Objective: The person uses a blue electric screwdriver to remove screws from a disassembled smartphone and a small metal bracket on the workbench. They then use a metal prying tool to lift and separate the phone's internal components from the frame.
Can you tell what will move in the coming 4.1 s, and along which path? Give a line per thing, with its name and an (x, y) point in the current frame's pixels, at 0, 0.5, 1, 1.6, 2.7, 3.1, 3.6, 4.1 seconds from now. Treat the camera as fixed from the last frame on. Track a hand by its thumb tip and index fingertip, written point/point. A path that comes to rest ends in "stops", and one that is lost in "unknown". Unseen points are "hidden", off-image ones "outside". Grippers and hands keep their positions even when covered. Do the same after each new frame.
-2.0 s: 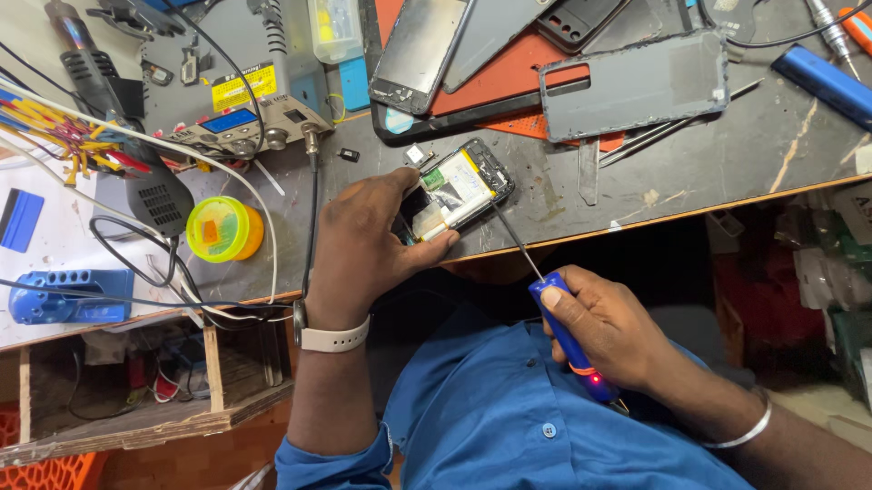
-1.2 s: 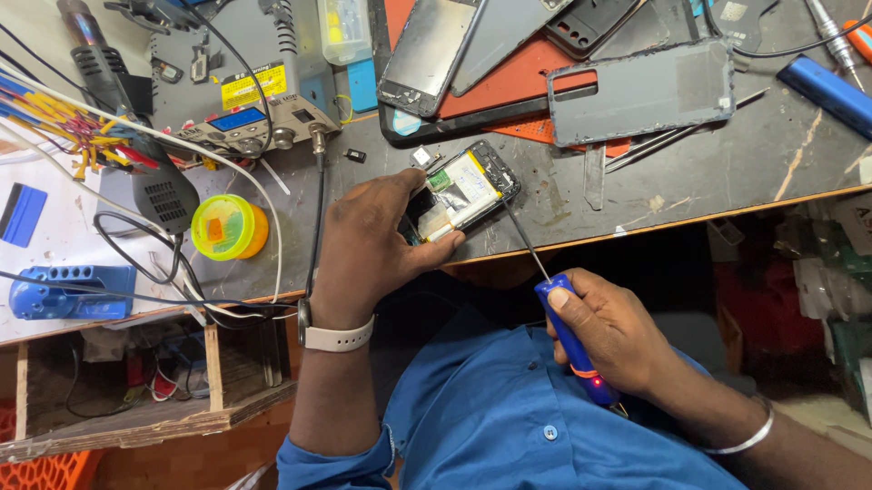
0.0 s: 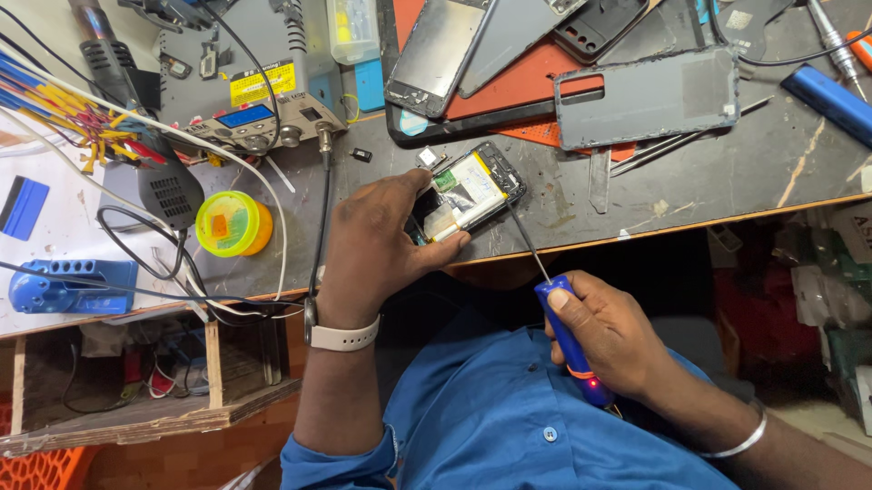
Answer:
left hand: (460, 240)/(425, 174) (460, 240)/(425, 175) (460, 238)/(424, 174) (460, 237)/(423, 173) (460, 238)/(424, 176) (460, 238)/(425, 174) (461, 238)/(432, 193) (460, 239)/(431, 193)

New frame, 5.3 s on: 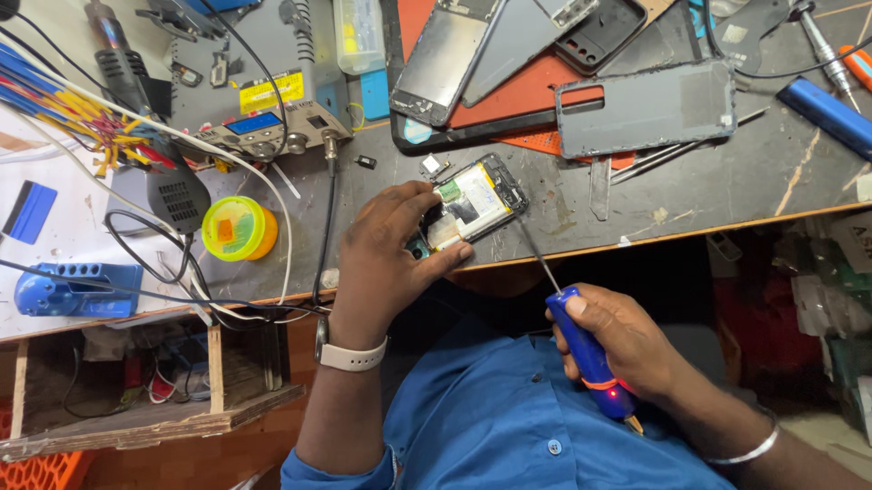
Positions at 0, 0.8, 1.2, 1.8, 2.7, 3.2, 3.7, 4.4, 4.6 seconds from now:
left hand: (467, 250)/(437, 198) (464, 251)/(435, 205) (462, 250)/(429, 222) (462, 249)/(426, 222) (501, 235)/(435, 172) (485, 245)/(440, 191) (482, 244)/(436, 207) (477, 251)/(431, 200) (478, 250)/(432, 200)
right hand: (574, 301)/(552, 321) (577, 300)/(555, 324) (578, 300)/(552, 322) (576, 295)/(550, 318) (567, 294)/(542, 317) (566, 303)/(542, 324) (573, 306)/(545, 328) (575, 319)/(554, 337) (571, 319)/(563, 344)

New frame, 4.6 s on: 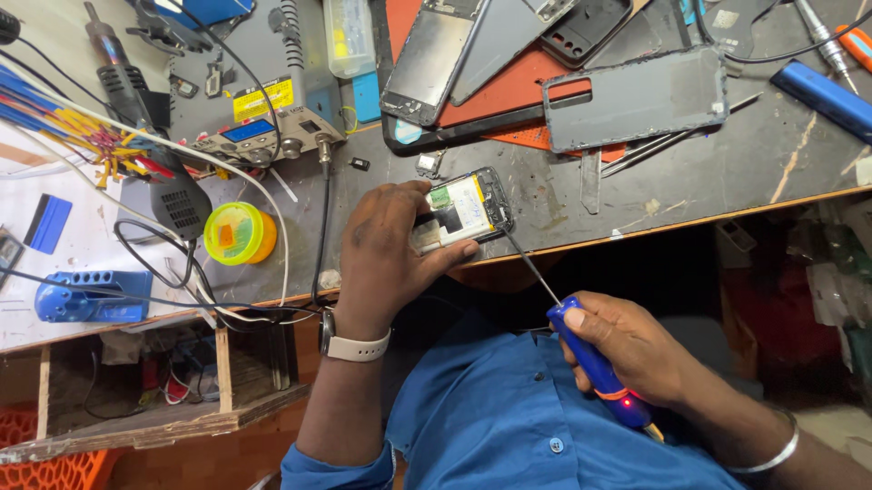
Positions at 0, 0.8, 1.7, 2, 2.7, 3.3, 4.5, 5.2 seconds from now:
blue electric screwdriver: (593, 358) (589, 359) (579, 353) (580, 352) (607, 328) (591, 364) (615, 411) (580, 438)
left hand: (475, 247)/(427, 199) (474, 249)/(428, 200) (475, 245)/(425, 214) (476, 246)/(423, 216) (477, 248)/(429, 203) (479, 273)/(475, 217) (366, 330)/(386, 282) (458, 401)/(454, 383)
right hand: (572, 313)/(566, 339) (568, 312)/(561, 337) (571, 302)/(545, 326) (575, 301)/(545, 327) (621, 282)/(573, 298) (582, 331)/(543, 341) (602, 433)/(553, 413) outside/(537, 447)

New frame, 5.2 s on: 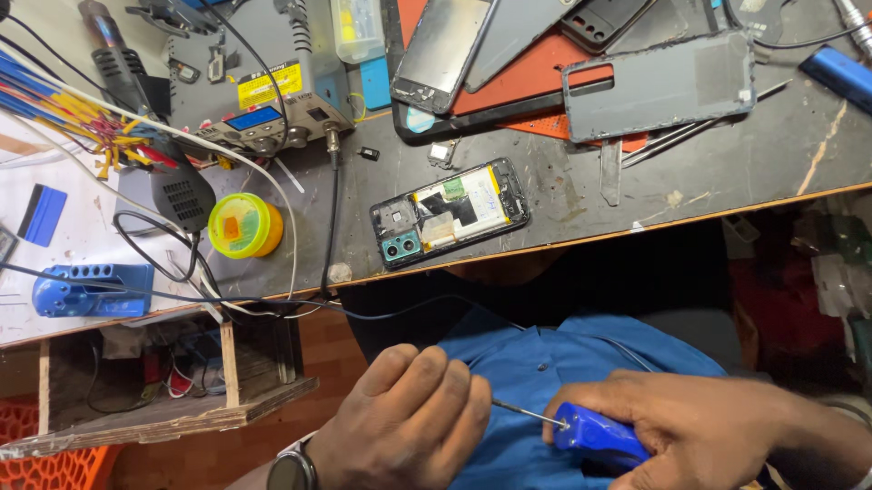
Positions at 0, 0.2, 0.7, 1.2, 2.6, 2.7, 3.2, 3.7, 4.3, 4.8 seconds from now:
blue electric screwdriver: (597, 434) (591, 443) (584, 344) (442, 269) (531, 293) (531, 293) (538, 296) (546, 329) (561, 333) (556, 339)
flat metal prying blade: (610, 173) (610, 173) (610, 173) hidden (580, 184) (578, 186) (576, 186) (575, 216) (569, 219) (558, 223)
left hand: (473, 398)/(469, 380) (466, 379)/(463, 381) (503, 384)/(474, 279) (467, 279)/(446, 237) (553, 296)/(525, 283) (555, 296)/(524, 287) (563, 296)/(531, 284) (563, 308)/(562, 297) (579, 315)/(572, 303) (567, 315)/(572, 309)
right hand: outside/(549, 441) outside/(549, 444) (553, 354)/(550, 337) (575, 186)/(624, 171) (594, 188)/(596, 175) (593, 190)/(595, 177) (595, 191)/(593, 180) (601, 241)/(584, 218) (594, 246)/(577, 217) (582, 250)/(570, 230)

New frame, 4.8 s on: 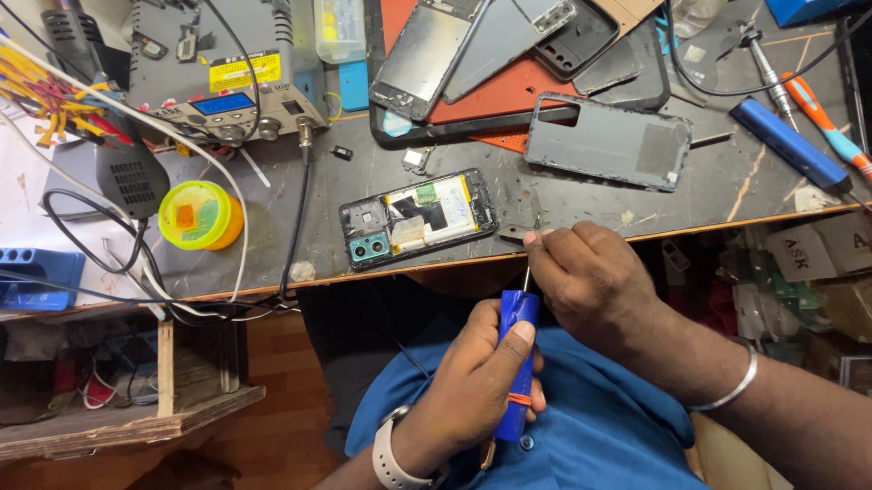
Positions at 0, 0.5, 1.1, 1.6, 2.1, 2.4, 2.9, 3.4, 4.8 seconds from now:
blue electric screwdriver: (515, 348) (515, 353) (518, 368) (520, 373) (520, 405) (521, 383) (527, 358) (527, 354) (540, 349)
flat metal prying blade: (522, 235) (542, 242) (539, 249) (538, 249) (550, 232) (600, 240) (584, 234) (563, 254) (600, 241)
left hand: (527, 324)/(530, 320) (515, 315)/(536, 320) (514, 328)/(543, 336) (513, 332)/(537, 339) (517, 380)/(537, 361) (515, 348)/(536, 347) (542, 358)/(531, 300) (553, 354)/(534, 295) (544, 363)/(521, 294)
right hand: (542, 263)/(532, 243) (566, 260)/(552, 239) (555, 269)/(546, 252) (554, 269)/(545, 250) (570, 246)/(568, 227) (617, 250)/(626, 240) (598, 246)/(606, 228) (581, 279)/(568, 254) (605, 256)/(606, 233)

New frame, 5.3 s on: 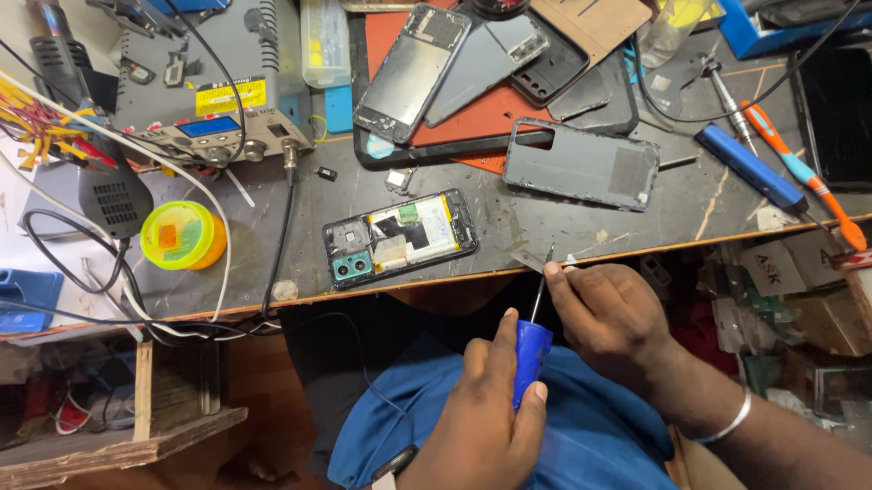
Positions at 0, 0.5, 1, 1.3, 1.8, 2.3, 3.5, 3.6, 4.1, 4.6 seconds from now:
blue electric screwdriver: (529, 362) (529, 360) (526, 362) (518, 368) (508, 365) (479, 463) outside outside outside (523, 311)
flat metal prying blade: (537, 264) (534, 259) (527, 260) (553, 255) (558, 219) (569, 216) stops
left hand: (538, 392)/(505, 316) (540, 396)/(502, 320) (540, 400)/(499, 322) (528, 395)/(493, 317) (519, 392)/(487, 310) outside/(490, 445) outside outside outside (534, 378)/(477, 272)
right hand: (563, 296)/(550, 265) (554, 287)/(546, 264) (548, 287)/(539, 260) (572, 283)/(555, 251) (568, 233)/(572, 205) (560, 414)/(536, 371) (565, 469)/(576, 458) (559, 470)/(574, 463) (559, 479)/(576, 465) (536, 358)/(485, 283)

